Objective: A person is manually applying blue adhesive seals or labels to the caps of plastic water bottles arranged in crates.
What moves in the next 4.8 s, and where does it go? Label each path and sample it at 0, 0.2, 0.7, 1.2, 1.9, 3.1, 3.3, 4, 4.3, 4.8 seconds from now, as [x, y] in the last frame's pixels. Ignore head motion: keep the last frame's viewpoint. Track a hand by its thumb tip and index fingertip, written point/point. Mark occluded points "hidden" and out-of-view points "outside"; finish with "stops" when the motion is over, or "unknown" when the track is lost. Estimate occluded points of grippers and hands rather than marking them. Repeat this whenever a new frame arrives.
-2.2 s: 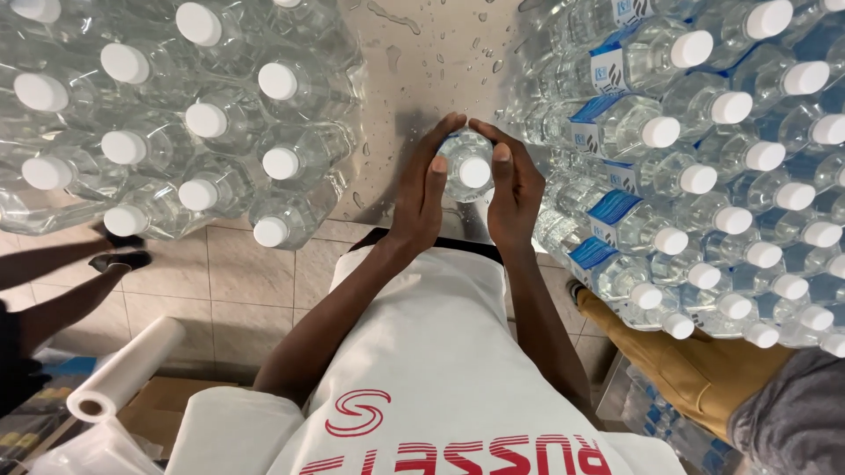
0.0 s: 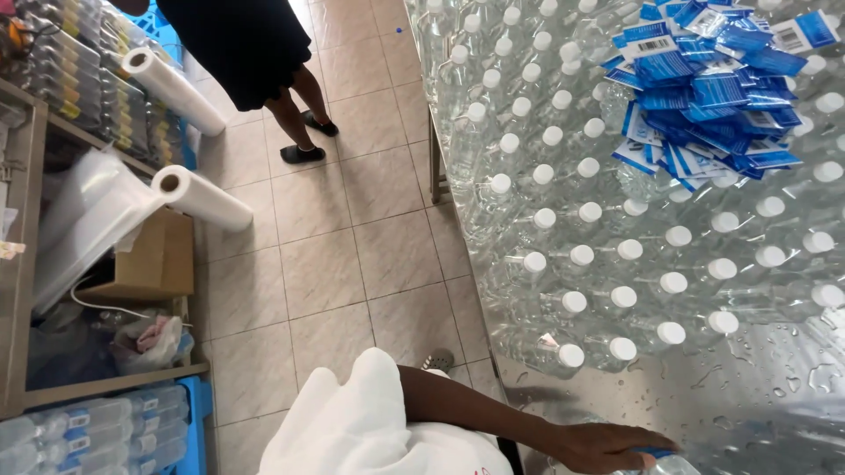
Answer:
clear water bottle with white cap: [671, 467] [656, 474] outside outside outside outside outside outside stops
blue and white label sleeve: [652, 451] [654, 450] [659, 445] [660, 445] [666, 453] outside outside outside stops
clear water bottle with white cap: [700, 321] [700, 321] [700, 321] [700, 321] [700, 321] [700, 321] [700, 321] [700, 321] [700, 332] [668, 435]
left hand: [646, 447]/[676, 440] [636, 439]/[662, 427] [663, 452]/[688, 439] [663, 449]/[693, 441] [652, 449]/[657, 449] outside outside [545, 343]/[560, 350] [581, 224]/[593, 217] [675, 77]/[694, 55]

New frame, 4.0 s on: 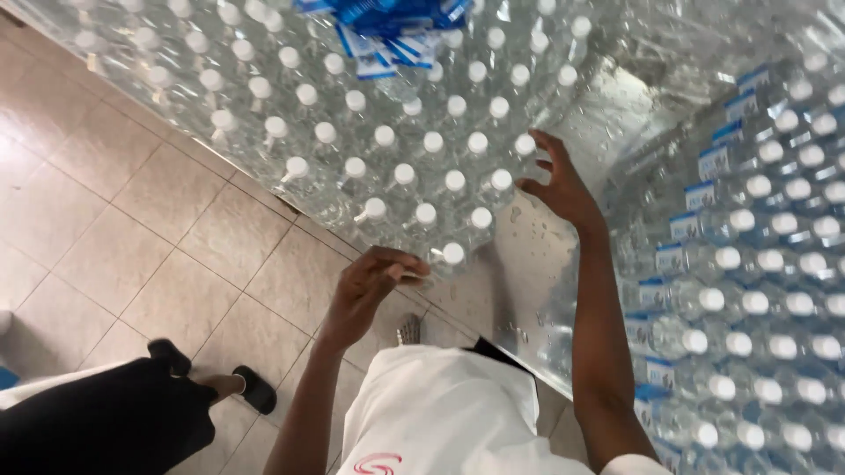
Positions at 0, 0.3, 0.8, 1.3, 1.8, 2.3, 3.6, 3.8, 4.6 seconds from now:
clear water bottle with white cap: [518, 160] [514, 166] [546, 251] [558, 268] stops
blue and white label sleeve: hidden hidden hidden [436, 43] [554, 287] [586, 317] [592, 325] [566, 323] [564, 305]
left hand: [398, 272]/[414, 266] [359, 159]/[367, 146] outside [410, 36]/[391, 33] [547, 248]/[557, 263] [585, 282]/[593, 272] [568, 307]/[570, 270] [544, 298]/[554, 286] [567, 264]/[570, 292]
right hand: [518, 185]/[531, 138] [511, 187]/[514, 138] [538, 267]/[562, 225] [569, 279]/[614, 234] [546, 286]/[560, 294] [617, 323]/[598, 328] [627, 345]/[629, 335] [600, 326]/[602, 326] [571, 311]/[577, 308]

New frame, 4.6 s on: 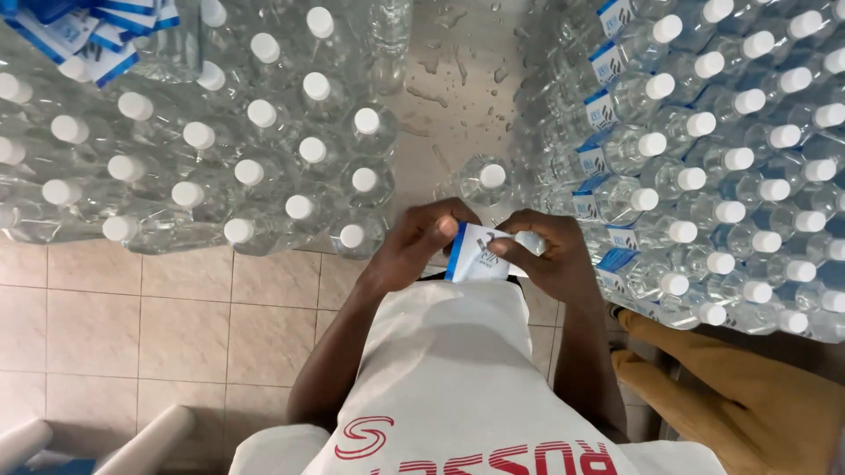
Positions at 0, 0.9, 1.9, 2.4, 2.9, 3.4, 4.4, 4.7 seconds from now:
blue and white label sleeve: [479, 253] [502, 164] [484, 151] [483, 156] [482, 154] [485, 153] [482, 153] [476, 157]
left hand: [456, 220]/[478, 238] [490, 154]/[500, 136] [473, 181]/[492, 129] [484, 182]/[493, 133] [471, 169]/[481, 134] [468, 168]/[482, 137] [473, 163]/[484, 139] [470, 171]/[478, 139]
right hand: [493, 250]/[499, 241] [478, 198]/[486, 194] [519, 173]/[528, 141] [520, 181]/[526, 140] [515, 169]/[510, 142] [511, 173]/[509, 139] [510, 169]/[504, 141] [507, 188]/[514, 149]

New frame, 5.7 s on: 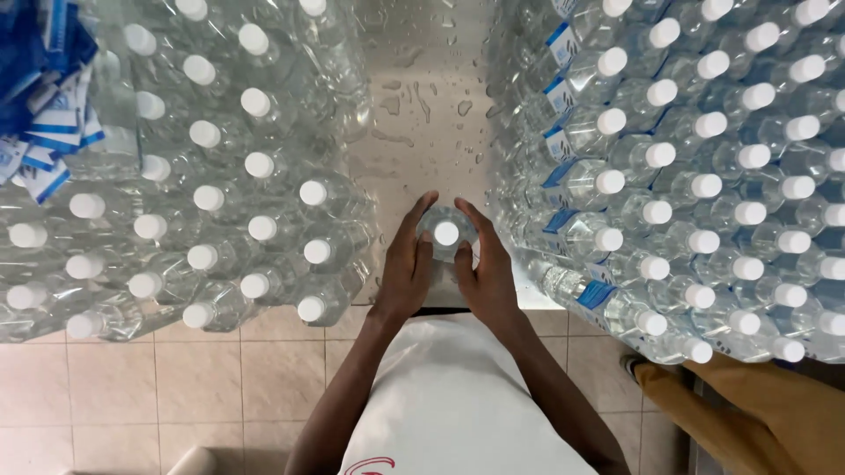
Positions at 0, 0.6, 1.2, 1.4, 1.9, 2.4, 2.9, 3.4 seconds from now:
left hand: [423, 232]/[430, 194] [415, 220]/[433, 198] [417, 239]/[421, 201] [424, 253]/[427, 210] [418, 246]/[420, 203] [415, 228]/[425, 198] [413, 228]/[422, 194] [430, 258]/[422, 205]
right hand: [466, 241]/[463, 201] [468, 225]/[456, 197] [461, 250]/[465, 206] [457, 257]/[467, 210] [445, 254]/[473, 207] [466, 240]/[464, 206] [471, 237]/[464, 207] [464, 251]/[462, 211]

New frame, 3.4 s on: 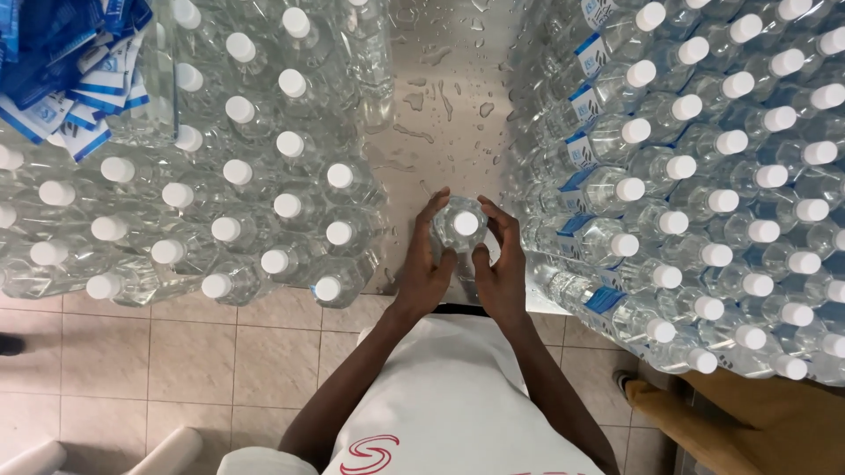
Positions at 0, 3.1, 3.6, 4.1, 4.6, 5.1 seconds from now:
clear water bottle with white cap: [462, 224] [481, 200] [466, 187] [462, 202] [457, 219] [457, 214]
blue and white label sleeve: [444, 214] [470, 183] hidden hidden hidden [440, 197]
left hand: [449, 247]/[446, 195] [452, 205]/[464, 177] [457, 189]/[468, 166] [469, 200]/[466, 161] [429, 211]/[440, 192] [428, 201]/[442, 188]

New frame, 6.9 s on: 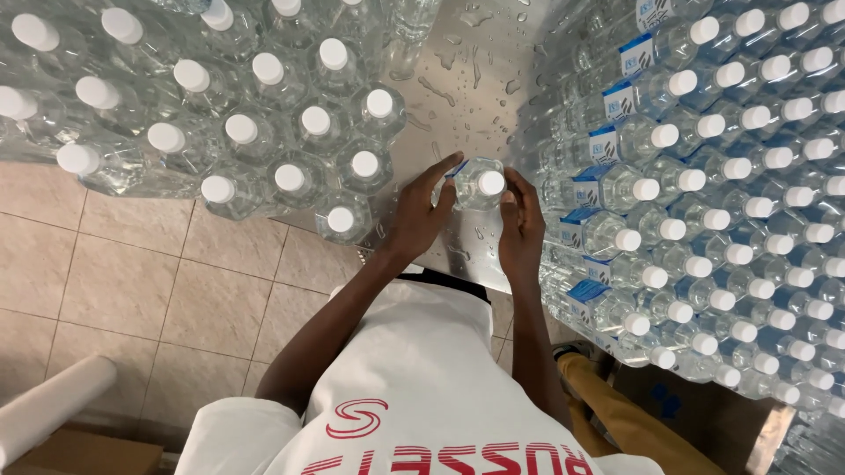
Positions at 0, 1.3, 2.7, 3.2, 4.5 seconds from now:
left hand: [449, 180]/[459, 155] [463, 162]/[473, 151] [448, 183]/[463, 152] [448, 172]/[460, 154] [466, 211]/[463, 162]
right hand: [510, 196]/[510, 170] [506, 163]/[488, 148] [505, 206]/[506, 174] [513, 185]/[502, 165] [492, 214]/[508, 178]

